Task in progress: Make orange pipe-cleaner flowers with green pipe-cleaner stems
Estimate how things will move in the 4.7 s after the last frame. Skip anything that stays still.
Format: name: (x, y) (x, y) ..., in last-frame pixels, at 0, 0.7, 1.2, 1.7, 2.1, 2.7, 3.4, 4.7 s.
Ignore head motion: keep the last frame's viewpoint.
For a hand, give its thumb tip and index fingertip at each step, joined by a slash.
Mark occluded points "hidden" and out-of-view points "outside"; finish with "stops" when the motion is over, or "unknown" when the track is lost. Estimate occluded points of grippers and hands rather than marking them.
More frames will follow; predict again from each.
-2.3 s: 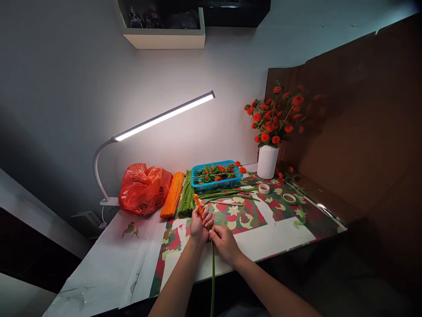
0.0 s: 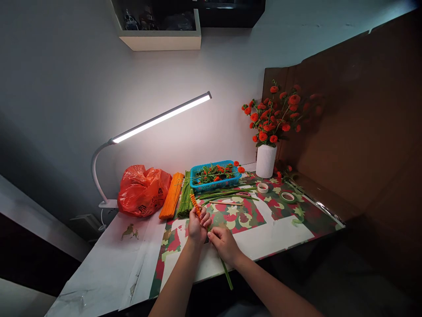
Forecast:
orange and green pipe-cleaner flower: (200, 216) (203, 216) (198, 217) (198, 216) (204, 215) (204, 214) (208, 216) (223, 221)
left hand: (198, 205)/(199, 211) (201, 204)/(204, 212) (192, 205)/(196, 208) (195, 204)/(198, 209) (201, 204)/(204, 209) (201, 203)/(205, 210) (197, 205)/(196, 199) (218, 217)/(222, 211)
right hand: (209, 233)/(212, 244) (210, 227)/(210, 237) (210, 234)/(211, 243) (210, 234)/(212, 243) (211, 230)/(212, 240) (211, 227)/(211, 236) (221, 222)/(224, 212) (220, 202)/(218, 204)

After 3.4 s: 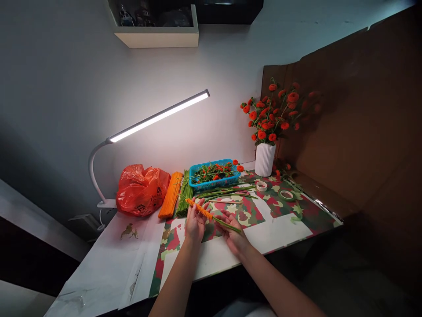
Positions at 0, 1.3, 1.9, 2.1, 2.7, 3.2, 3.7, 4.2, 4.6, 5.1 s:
orange and green pipe-cleaner flower: (207, 215) (222, 219) (224, 220) (223, 219) (221, 219) (222, 222) (214, 211) (217, 210) stops
left hand: (197, 204)/(195, 198) (218, 215)/(221, 210) (224, 216)/(224, 214) (222, 214)/(222, 212) (216, 210)/(216, 208) (218, 211)/(218, 208) (211, 207)/(209, 202) (214, 209)/(215, 205) (218, 209)/(213, 201) (214, 208)/(213, 203)
right hand: (220, 221)/(223, 211) (219, 201)/(217, 202) (225, 200)/(221, 194) (227, 199)/(222, 191) (227, 206)/(217, 204) (227, 209)/(216, 208) (222, 206)/(222, 200) (229, 202)/(222, 203) stops

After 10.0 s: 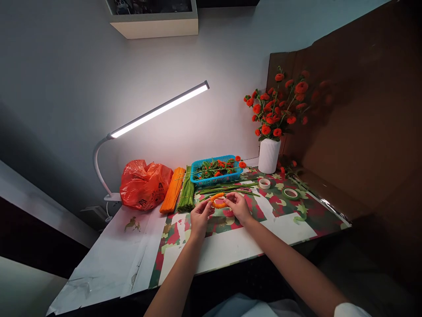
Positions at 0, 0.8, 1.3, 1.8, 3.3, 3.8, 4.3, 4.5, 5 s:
orange and green pipe-cleaner flower: (219, 200) (209, 211) (210, 204) (207, 211) (212, 203) (209, 208) (206, 207) stops
left hand: (212, 202)/(211, 199) (198, 199)/(198, 200) (215, 202)/(216, 200) (210, 200)/(210, 204) (213, 203)/(215, 202) (218, 208)/(213, 203) (216, 206)/(211, 202) (215, 205)/(210, 202) (212, 204)/(207, 201)
right hand: (224, 198)/(227, 198) (218, 216)/(223, 224) (217, 209)/(221, 217) (214, 217)/(223, 224) (216, 209)/(222, 216) (216, 215)/(224, 220) (218, 215)/(226, 220) stops

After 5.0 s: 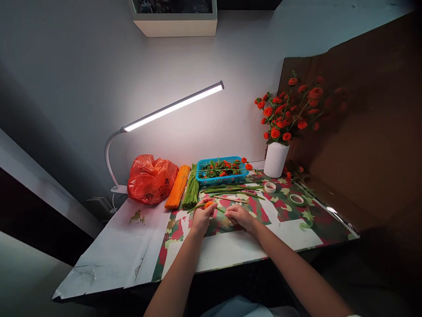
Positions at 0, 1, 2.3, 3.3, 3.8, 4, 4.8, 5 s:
orange and green pipe-cleaner flower: (209, 205) (206, 205) (220, 208) (223, 205) stops
left hand: (217, 203)/(212, 200) (215, 202)/(210, 199) (227, 213)/(222, 206) (223, 204)/(222, 204) (224, 205)/(223, 201) (225, 206)/(225, 201) (221, 204)/(220, 202) (220, 203)/(220, 204)
right hand: (225, 215)/(233, 219) (233, 213)/(241, 216) (226, 209)/(228, 217) (227, 205)/(225, 202) (225, 203)/(226, 200) (226, 203)/(225, 199) (226, 201)/(227, 202) (227, 201)/(229, 203)

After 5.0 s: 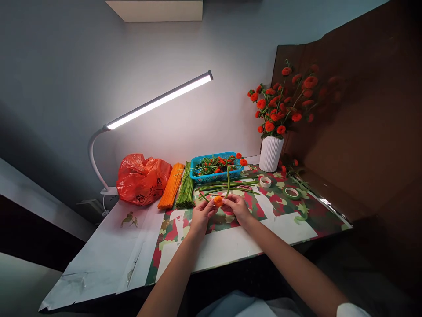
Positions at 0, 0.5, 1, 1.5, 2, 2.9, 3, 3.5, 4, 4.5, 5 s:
orange and green pipe-cleaner flower: (218, 201) (216, 200) (217, 203) (216, 209) (218, 201) (215, 207) (214, 207) (214, 210) (215, 211) (217, 207) (220, 209)
left hand: (214, 201)/(214, 201) (212, 197)/(211, 200) (216, 200)/(216, 203) (218, 204)/(217, 207) (213, 199)/(216, 198) (221, 206)/(223, 208) (220, 204)/(221, 205) unknown
right hand: (221, 199)/(223, 200) (221, 199)/(223, 199) (222, 203)/(222, 201) (220, 211)/(220, 208) (223, 204)/(222, 205) (220, 207)/(216, 200) (220, 207)/(215, 206) (219, 209)/(215, 209) (218, 212)/(214, 212) (222, 208)/(220, 209) (223, 209)/(228, 218)

